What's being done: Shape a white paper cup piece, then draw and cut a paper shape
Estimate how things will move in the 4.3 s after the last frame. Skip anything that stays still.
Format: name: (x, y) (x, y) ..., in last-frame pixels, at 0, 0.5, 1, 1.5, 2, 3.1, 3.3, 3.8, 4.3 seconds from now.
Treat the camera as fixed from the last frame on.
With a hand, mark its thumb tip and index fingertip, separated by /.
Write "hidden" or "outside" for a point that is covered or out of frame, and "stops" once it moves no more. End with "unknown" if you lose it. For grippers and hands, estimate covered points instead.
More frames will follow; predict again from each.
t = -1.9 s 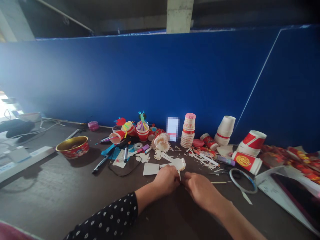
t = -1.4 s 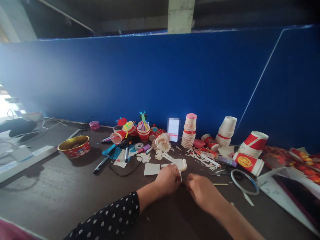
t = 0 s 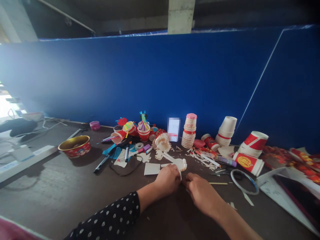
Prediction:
right hand: (188, 184)/(185, 190) (187, 182)/(185, 190) (186, 182)/(184, 189) (185, 179)/(182, 184) (186, 180)/(180, 181) (188, 183)/(182, 183) (188, 182)/(182, 184) (186, 180)/(182, 181) (190, 181)/(183, 181)

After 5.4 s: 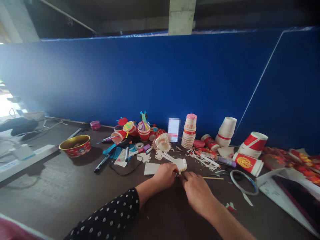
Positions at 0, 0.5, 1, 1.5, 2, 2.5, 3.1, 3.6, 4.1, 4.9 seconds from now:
thin wooden stick: (211, 178) (210, 177) (207, 177) (208, 176) (208, 176) (210, 176) (209, 175) (206, 175) stops
right hand: (186, 181)/(180, 178) (186, 182)/(180, 177) (191, 187)/(180, 176) (187, 181)/(180, 177) (188, 181)/(180, 177) (193, 185)/(180, 176) (194, 183)/(182, 175) (193, 183)/(184, 178) (192, 183)/(183, 176) (196, 181)/(188, 174)

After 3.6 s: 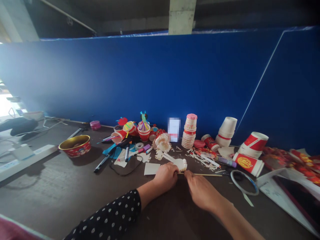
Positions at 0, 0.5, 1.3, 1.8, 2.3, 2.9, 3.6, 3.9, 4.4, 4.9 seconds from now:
thin wooden stick: (206, 175) (205, 174) (206, 175) (209, 175) (209, 175) (202, 173) (192, 172) (195, 176) (212, 176) (212, 176)
right hand: (193, 183)/(184, 178) (192, 183)/(184, 176) (196, 181)/(188, 174) (194, 181)/(189, 178) (194, 180)/(189, 178) (192, 173)/(188, 176) (198, 170)/(195, 174) (198, 171)/(195, 174) (181, 168)/(179, 172) (183, 169)/(181, 174)

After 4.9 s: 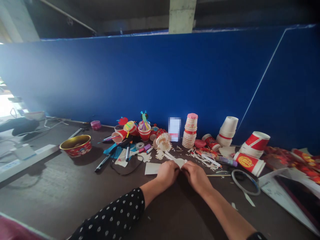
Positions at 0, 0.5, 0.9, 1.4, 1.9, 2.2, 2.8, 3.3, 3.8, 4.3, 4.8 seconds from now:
thin wooden stick: (213, 175) (213, 175) (213, 175) (213, 175) (213, 175) (213, 175) (213, 175) (195, 176) (193, 177) (203, 181) (203, 184)
left hand: (177, 170)/(179, 172) (176, 171)/(179, 172) (176, 171)/(179, 170) (176, 171)/(179, 170) (176, 170)/(179, 171) (176, 170)/(179, 171) (176, 171)/(177, 171) (175, 185)/(178, 173) (181, 181)/(180, 184) (182, 183)/(180, 180) (183, 182)/(182, 183)
right hand: (184, 169)/(182, 174) (184, 168)/(180, 167) (184, 169)/(180, 167) (184, 169)/(180, 167) (184, 169)/(179, 167) (184, 169)/(180, 167) (193, 164)/(190, 162) (198, 178)/(197, 177) (197, 175)/(196, 179) (194, 180)/(192, 183) (194, 182)/(192, 184)

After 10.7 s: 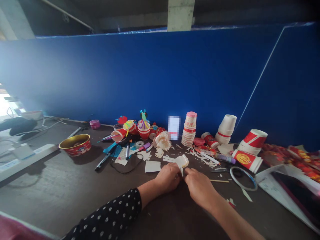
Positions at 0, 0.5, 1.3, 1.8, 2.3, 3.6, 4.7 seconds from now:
thin wooden stick: (217, 181) (216, 180) (215, 178) (216, 178) (214, 177) (212, 176) (214, 174)
right hand: (189, 179)/(184, 183) (188, 177)/(183, 180) (188, 178)/(183, 179) (193, 180)/(185, 181) (190, 179)/(183, 180) (189, 179)/(183, 179) (190, 175)/(183, 175)

